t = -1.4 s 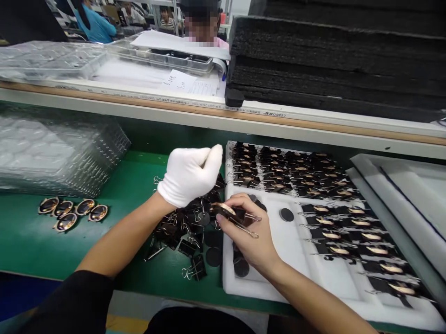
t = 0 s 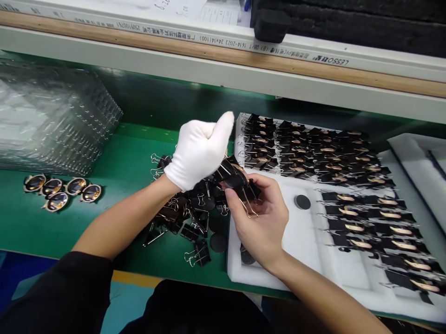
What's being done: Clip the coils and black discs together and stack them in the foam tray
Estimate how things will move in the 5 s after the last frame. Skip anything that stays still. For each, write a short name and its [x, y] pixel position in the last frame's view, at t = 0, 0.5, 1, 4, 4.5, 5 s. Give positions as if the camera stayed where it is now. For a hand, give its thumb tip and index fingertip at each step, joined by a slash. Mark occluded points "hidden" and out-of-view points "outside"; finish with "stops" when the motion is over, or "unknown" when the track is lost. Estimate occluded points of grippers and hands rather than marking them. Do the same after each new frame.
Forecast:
copper coil with black disc and binder clip: [236, 176] [262, 183] [286, 200] hidden hidden hidden
black binder clip: [224, 170] [242, 176] [249, 191] hidden hidden hidden
copper coil ring: [91, 193] [91, 193] [91, 193] [91, 193] [88, 214] [87, 194]
black disc: [302, 201] hidden hidden hidden hidden [274, 221]
left hand: [256, 110]/[237, 157] [271, 152]/[258, 177] [276, 196]/[281, 196] [125, 203]/[116, 185] [132, 198]/[129, 195] [140, 184]/[140, 172]
right hand: [247, 191]/[258, 182] [273, 198]/[278, 193] [285, 211]/[281, 202] unknown

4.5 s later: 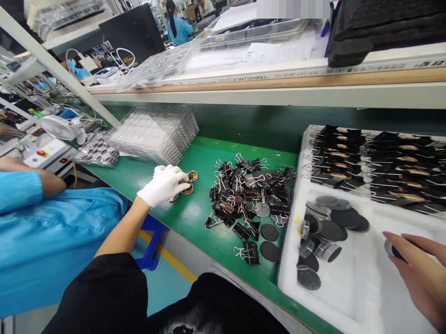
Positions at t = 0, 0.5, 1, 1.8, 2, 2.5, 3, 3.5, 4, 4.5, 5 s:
copper coil ring: [187, 188] [196, 174] [322, 182] [333, 186] [352, 185] [333, 198] [329, 211] [352, 196] [349, 183] [396, 189] [358, 189]
black disc: hidden [342, 237] [332, 190] [320, 194] [345, 191] [318, 210] [319, 222] [347, 203] [341, 190] [403, 193] [356, 195]
black binder clip: hidden hidden hidden hidden hidden [308, 190] [303, 203] [305, 193] [320, 192] [392, 208] [358, 213]
left hand: [207, 186]/[205, 184] [216, 175]/[217, 168] [330, 184]/[327, 175] [317, 198]/[314, 193] [300, 215]/[292, 205] [320, 179]/[307, 190] [325, 239]/[284, 204] [312, 213]/[283, 202] [321, 205]/[292, 203] [297, 190]/[270, 183] [287, 178]/[274, 181]

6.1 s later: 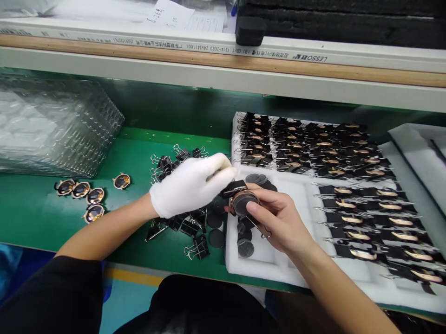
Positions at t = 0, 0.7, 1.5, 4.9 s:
copper coil ring: [243, 201] [250, 193] [254, 189] hidden
black disc: [245, 204] [250, 196] hidden hidden
black binder clip: [256, 219] [259, 214] [265, 199] hidden
copper coil ring: [94, 213] [94, 213] [94, 213] [86, 228]
left hand: [249, 171]/[243, 182] [241, 174]/[222, 180] [248, 167]/[243, 185] [126, 214]/[109, 215]
right hand: [261, 203]/[250, 202] [266, 197]/[258, 193] [265, 198]/[256, 193] unknown

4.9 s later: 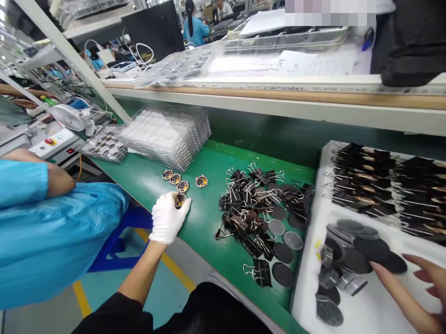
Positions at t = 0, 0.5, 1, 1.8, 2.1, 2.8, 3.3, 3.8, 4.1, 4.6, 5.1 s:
copper coil ring: [180, 199] [215, 192] [355, 192] [381, 208] [361, 209] [367, 223] [390, 208] [381, 208] [381, 205] [439, 215] [354, 226]
black disc: [392, 263] [373, 237] [325, 193] [361, 211] [337, 213] [344, 229] [365, 211] [359, 211] [356, 208] [421, 220] [331, 231]
black binder clip: hidden hidden hidden hidden [302, 194] [328, 210] [339, 213] [343, 212] [344, 209] [408, 233] hidden
left hand: [205, 201]/[194, 196] [232, 198]/[234, 196] [388, 203]/[386, 200] [300, 213]/[281, 203] [321, 194]/[294, 193] [341, 233]/[306, 214] [342, 230]/[312, 217] [349, 233]/[314, 221] [354, 226]/[318, 224] [288, 202]/[283, 198] [351, 212]/[330, 206]

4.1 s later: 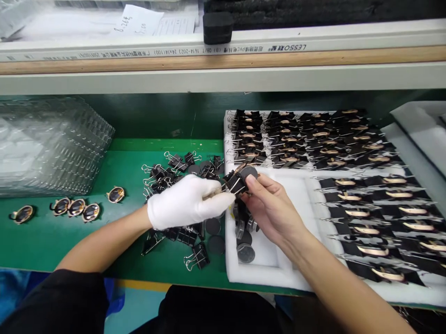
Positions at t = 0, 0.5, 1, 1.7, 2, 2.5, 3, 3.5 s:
copper coil ring: [245, 173] [275, 167] [232, 202] [236, 208] [249, 199] [252, 202] [243, 198] [295, 181]
black disc: [248, 175] [281, 168] [234, 206] [241, 208] [252, 199] hidden hidden hidden
black binder clip: [235, 183] [272, 185] hidden hidden hidden [265, 206] [259, 199] [315, 184]
black binder clip: hidden hidden [227, 180] [220, 187] [232, 199] [238, 204] [228, 194] [272, 183]
left hand: [245, 195]/[222, 206] [208, 190]/[204, 188] [233, 187]/[221, 186] [231, 195]/[205, 198] [232, 199]/[208, 202] [236, 206]/[216, 209] [249, 190]/[236, 202] [240, 211]/[249, 188]
right hand: [265, 176]/[260, 175] [293, 163]/[289, 168] [247, 206]/[243, 201] [251, 207]/[249, 206] [260, 205]/[256, 198] [260, 213]/[255, 208] [258, 210]/[282, 154] [315, 194]/[308, 184]

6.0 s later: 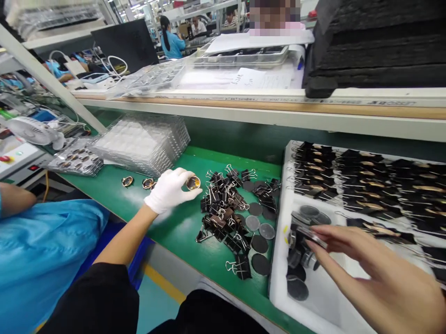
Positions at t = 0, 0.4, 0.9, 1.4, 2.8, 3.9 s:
copper coil ring: [193, 183] [274, 205] [322, 192] [325, 200] [314, 202] [327, 198]
black disc: [311, 236] [268, 204] [315, 197] [306, 208] [305, 210] [321, 205]
black binder clip: hidden hidden hidden [276, 183] [280, 177] [288, 191]
left hand: [218, 190]/[212, 180] [290, 218]/[288, 201] [289, 188]/[274, 180] [285, 176]/[265, 183] [287, 176]/[283, 180] [294, 207]/[273, 205]
right hand: [335, 248]/[328, 234] [309, 234]/[294, 225] [339, 196]/[331, 195] [331, 207]/[324, 204] [325, 210]/[320, 209] [344, 206]/[343, 201]

